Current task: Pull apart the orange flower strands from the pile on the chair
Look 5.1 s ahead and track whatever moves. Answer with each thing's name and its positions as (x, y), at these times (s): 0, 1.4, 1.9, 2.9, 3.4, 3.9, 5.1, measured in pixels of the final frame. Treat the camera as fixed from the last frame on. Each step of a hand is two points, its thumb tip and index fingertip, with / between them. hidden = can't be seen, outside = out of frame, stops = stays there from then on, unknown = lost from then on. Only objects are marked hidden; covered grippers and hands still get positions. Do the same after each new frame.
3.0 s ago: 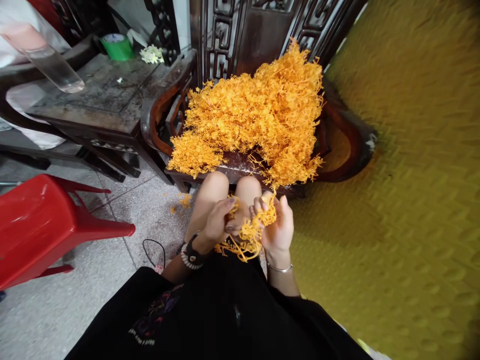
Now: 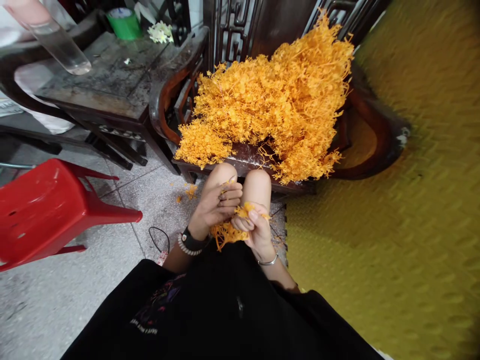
small bunch of orange flower strands: (234, 225) (241, 224) (250, 243) (244, 215) (242, 221) (241, 240) (248, 210)
left hand: (239, 178)/(227, 193) (248, 213)/(240, 219) (220, 202)/(219, 216) (246, 199)/(237, 213) (251, 200)/(251, 209) (231, 174)/(222, 199) (243, 197)/(245, 206)
right hand: (245, 205)/(247, 221) (241, 217)/(251, 227) (294, 230)/(282, 233) (286, 181)/(258, 172) (261, 192)/(239, 198) (253, 210)/(260, 229) (268, 187)/(271, 194)

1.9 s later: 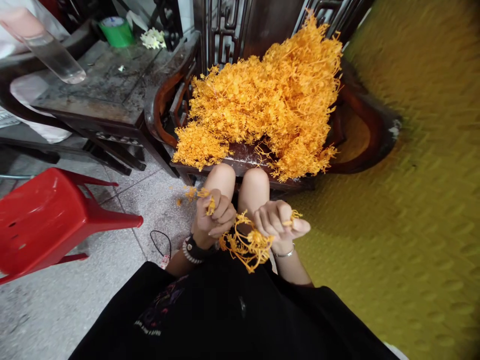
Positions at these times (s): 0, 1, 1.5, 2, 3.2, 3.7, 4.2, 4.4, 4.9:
small bunch of orange flower strands: (249, 242) (243, 215) (241, 221) (241, 239) (247, 210) (241, 208) (240, 215) (239, 217) (240, 221)
left hand: (218, 203)/(218, 217) (243, 199)/(236, 213) (248, 199)/(250, 208) (228, 175)/(220, 200) (240, 197)/(243, 206) (243, 207)/(241, 208) unknown
right hand: (292, 226)/(281, 231) (282, 179)/(255, 172) (258, 191)/(237, 198) (250, 210)/(259, 227) (265, 186)/(268, 193) (258, 186)/(258, 188) (239, 199)/(239, 190) (239, 200)/(238, 196) (236, 209)/(244, 220)

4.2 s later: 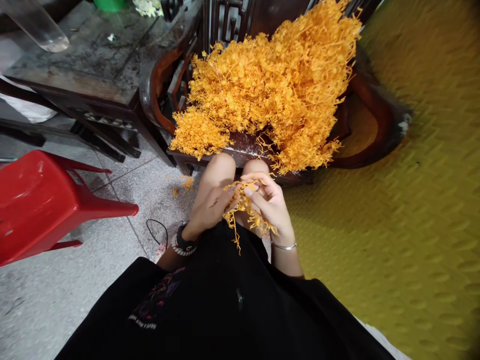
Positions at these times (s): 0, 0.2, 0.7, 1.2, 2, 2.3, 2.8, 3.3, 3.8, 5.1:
small bunch of orange flower strands: (243, 206) (242, 207) (243, 212) (246, 227) (253, 214) (255, 211) (246, 212) (249, 221) (242, 220) (229, 212)
right hand: (243, 189)/(243, 180) (242, 191)/(242, 186) (240, 200)/(247, 211) (266, 190)/(258, 203) (254, 201)/(252, 190) (263, 194)/(263, 204) (242, 210)/(239, 213) (239, 208)/(246, 224) (259, 186)/(249, 198) (241, 186)/(240, 184)

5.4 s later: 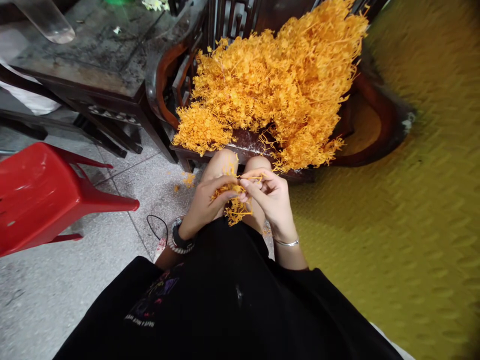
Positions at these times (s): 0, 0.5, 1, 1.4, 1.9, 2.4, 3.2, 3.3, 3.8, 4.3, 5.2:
small bunch of orange flower strands: (235, 202) (233, 197) (233, 197) (235, 197) (235, 195) (237, 191) (233, 196) (233, 194) (233, 202) (248, 209) (246, 202)
left hand: (236, 190)/(240, 184) (231, 182)/(227, 190) (233, 186)/(227, 192) (226, 182)/(224, 193) (211, 173)/(213, 191) (226, 188)/(226, 185) (232, 184)/(233, 186) (230, 181)/(231, 185) (236, 181)/(230, 193) (214, 176)/(209, 202) (255, 186)/(255, 183)
right hand: (241, 180)/(244, 178) (243, 187)/(247, 189) (247, 187)/(256, 197) (260, 182)/(260, 200) (235, 203)/(226, 188) (261, 176)/(253, 168) (230, 192)/(230, 188) (227, 193)/(229, 195) (239, 197)/(245, 208) (274, 191)/(265, 207) (252, 193)/(256, 196)

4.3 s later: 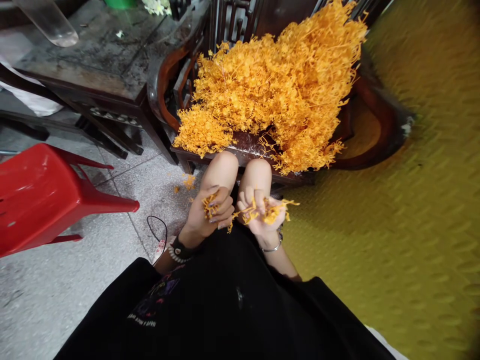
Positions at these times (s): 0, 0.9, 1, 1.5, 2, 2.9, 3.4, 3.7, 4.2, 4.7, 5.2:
small bunch of orange flower strands: (247, 212) (245, 206) (243, 209) (244, 208) (252, 212) (256, 221) (259, 211) (257, 219) (256, 205) (257, 203) (241, 209)
left hand: (214, 180)/(208, 205) (254, 190)/(254, 186) (254, 191)/(252, 189) (249, 197)/(242, 206) (247, 205)/(237, 220) (238, 217)/(220, 228) (242, 207)/(224, 218) (225, 187)/(222, 208) (253, 196)/(238, 209) (260, 206)/(253, 210) (244, 186)/(235, 200)
right hand: (273, 195)/(264, 211) (251, 197)/(255, 199) (246, 196)/(249, 198) (249, 190)/(249, 206) (265, 195)/(266, 215) (271, 212)/(275, 230) (277, 205)/(278, 221) (288, 199)/(283, 215) (268, 178)/(269, 202) (268, 183)/(272, 207) (251, 185)/(255, 204)

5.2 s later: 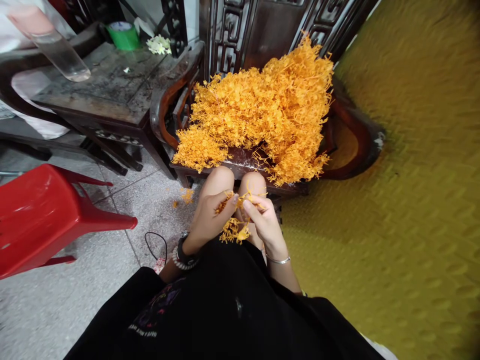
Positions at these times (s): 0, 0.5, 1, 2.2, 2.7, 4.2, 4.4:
small bunch of orange flower strands: (235, 220) (242, 214) (249, 217) (248, 221) (244, 207) (236, 218) (235, 218)
left hand: (238, 198)/(230, 212) (240, 201)/(232, 215) (243, 208)/(232, 221) (242, 205)/(244, 216) (242, 206)/(251, 207) (242, 211)/(235, 219) (244, 221)/(238, 223)
right hand: (243, 197)/(249, 215) (252, 206)/(257, 222) (262, 212)/(265, 229) (271, 201)/(276, 200) (258, 185)/(264, 195) (299, 192)/(321, 166) (263, 210)/(258, 199)

